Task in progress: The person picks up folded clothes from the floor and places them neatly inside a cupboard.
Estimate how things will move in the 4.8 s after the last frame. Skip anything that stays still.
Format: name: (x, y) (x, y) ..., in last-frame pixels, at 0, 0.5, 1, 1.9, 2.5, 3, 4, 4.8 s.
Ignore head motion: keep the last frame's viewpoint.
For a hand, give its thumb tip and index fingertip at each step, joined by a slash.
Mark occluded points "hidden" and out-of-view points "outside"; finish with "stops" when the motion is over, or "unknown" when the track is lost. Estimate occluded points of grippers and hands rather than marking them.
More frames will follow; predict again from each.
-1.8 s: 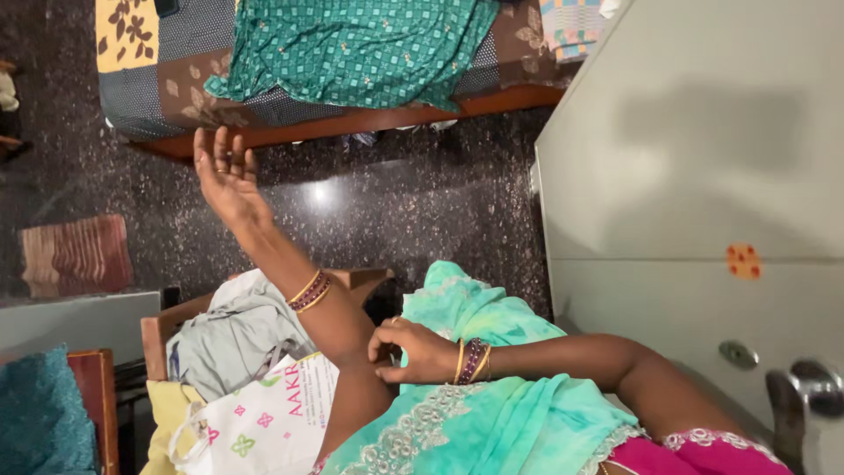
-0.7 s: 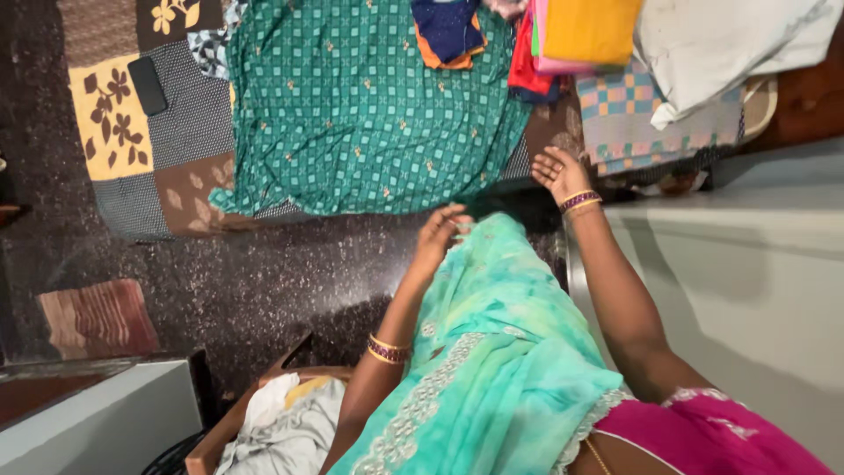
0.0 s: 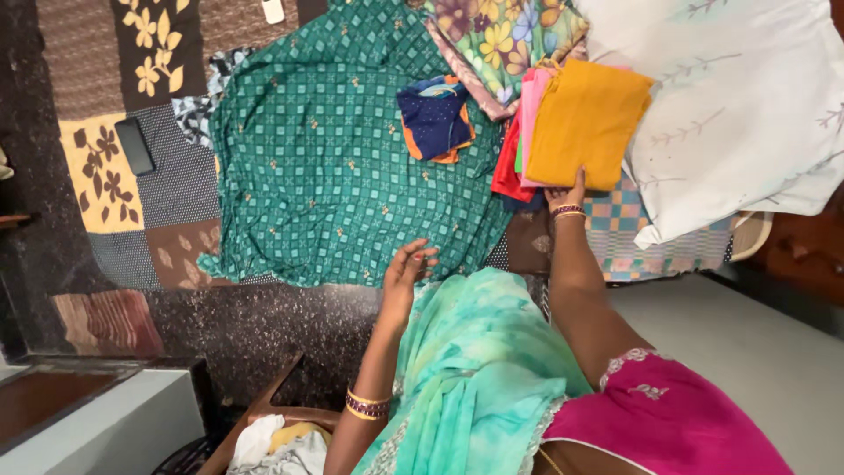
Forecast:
folded yellow cloth: (587, 125) (586, 133) (588, 127) (517, 128) (361, 391) outside outside outside
left hand: (417, 254)/(426, 243) (423, 235)/(432, 226) (423, 242)/(432, 232) (391, 333)/(394, 315) (358, 471)/(362, 442) outside outside outside
right hand: (594, 149)/(565, 155) (586, 151)/(571, 154) (546, 172)/(570, 139) (499, 139)/(501, 144) outside/(332, 464) outside outside outside

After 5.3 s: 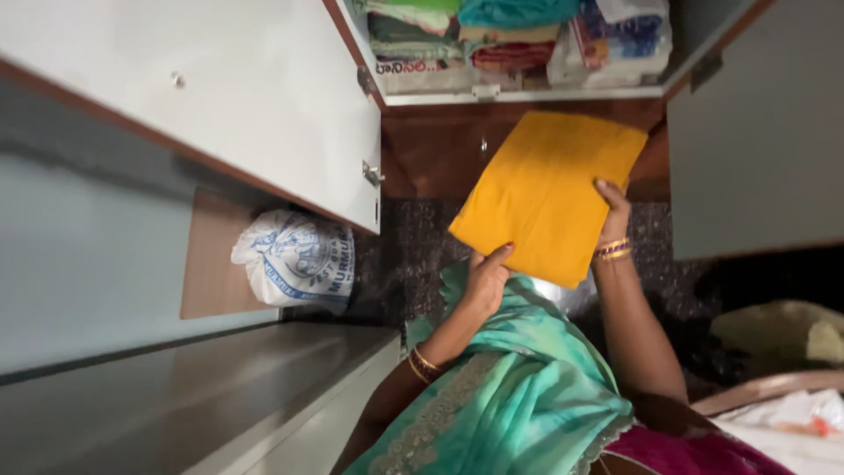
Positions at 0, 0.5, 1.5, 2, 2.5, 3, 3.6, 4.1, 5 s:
folded yellow cloth: (550, 197) outside hidden hidden hidden hidden hidden hidden hidden
left hand: (508, 246)/(501, 225) outside (463, 159)/(464, 150) (429, 268)/(428, 251) (464, 429)/(448, 404) outside outside outside outside
right hand: (599, 180)/(585, 160) outside outside unknown

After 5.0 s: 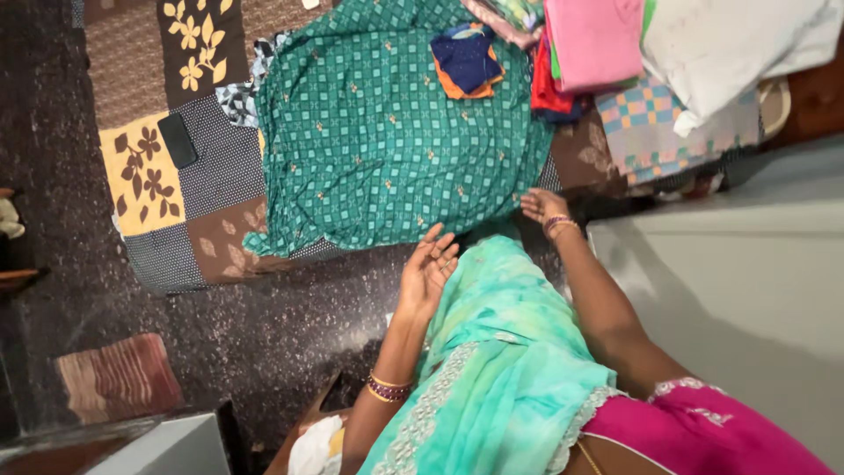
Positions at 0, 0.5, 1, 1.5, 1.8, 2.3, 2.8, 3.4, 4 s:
folded light pink cloth: (596, 42) (596, 42) (604, 20) (559, 2) (438, 98) (411, 375) outside outside outside
left hand: (429, 243)/(438, 226) (425, 178)/(425, 164) (418, 178)/(415, 167) (430, 244)/(422, 229) (446, 321)/(434, 305) (502, 417)/(487, 405) outside outside outside
right hand: (533, 184)/(524, 183) (561, 64)/(560, 70) (592, 20)/(590, 39) (558, 6)/(560, 10) (456, 108)/(453, 105) (459, 375)/(437, 373) outside outside outside

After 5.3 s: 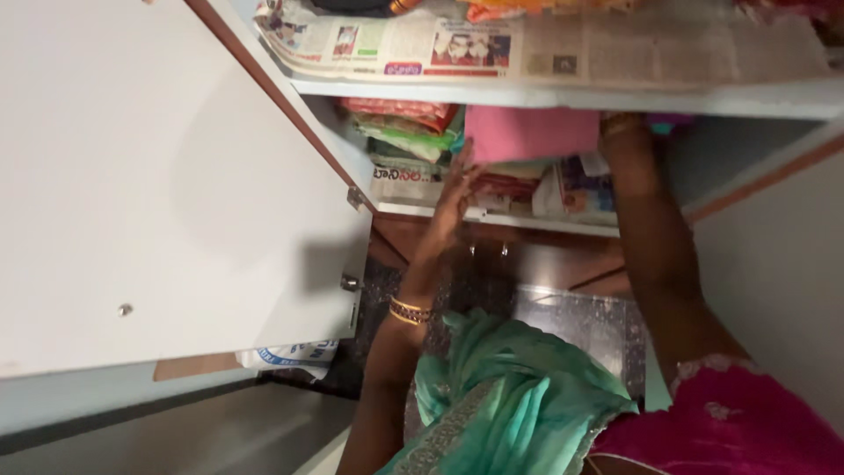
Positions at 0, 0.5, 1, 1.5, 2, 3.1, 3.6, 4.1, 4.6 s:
left hand: (467, 176)/(471, 142) (440, 273)/(457, 267) (424, 280)/(430, 269) (423, 301)/(435, 287) (405, 428)/(411, 401) outside outside outside outside
right hand: (593, 64)/(608, 56) (600, 26)/(613, 16) (595, 27)/(604, 19) (578, 38)/(581, 33) (503, 130)/(500, 129) outside outside outside outside

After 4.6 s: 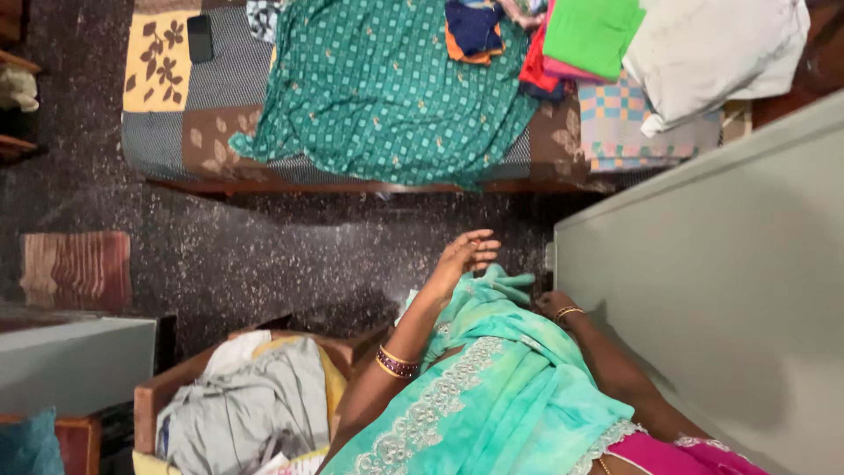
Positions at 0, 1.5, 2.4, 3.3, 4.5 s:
folded bright green cloth: (591, 34) (592, 45) (591, 15) (388, 231) (439, 449)
left hand: (474, 240)/(488, 233) (461, 32)/(467, 35) (442, 55)/(446, 54) (402, 256)/(401, 240) outside
right hand: (531, 301)/(535, 299) (576, 19)/(563, 45) outside (406, 200)/(392, 211) outside

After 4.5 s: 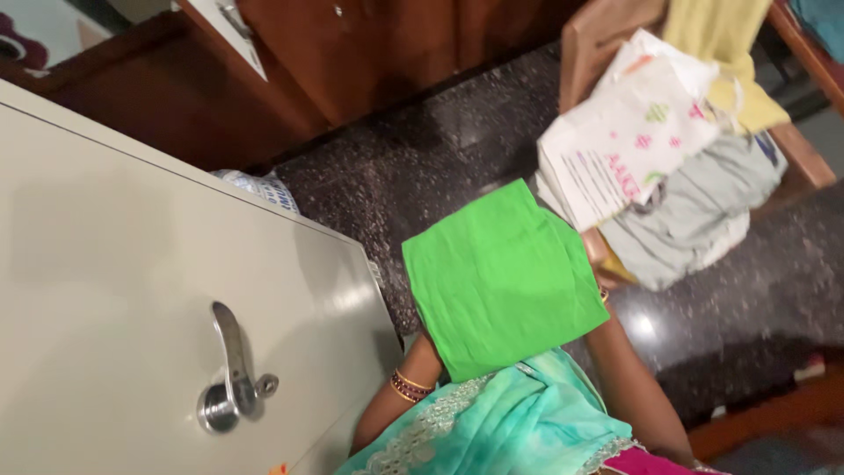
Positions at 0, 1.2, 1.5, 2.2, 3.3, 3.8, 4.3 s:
folded bright green cloth: (502, 281) (400, 28) outside hidden hidden hidden hidden
left hand: (450, 263)/(476, 259) (358, 39)/(334, 38) outside outside (317, 16)/(312, 22) (349, 111)/(338, 118) (439, 222)/(426, 237)
right hand: (558, 250)/(539, 242) (417, 10)/(414, 5) outside outside unknown

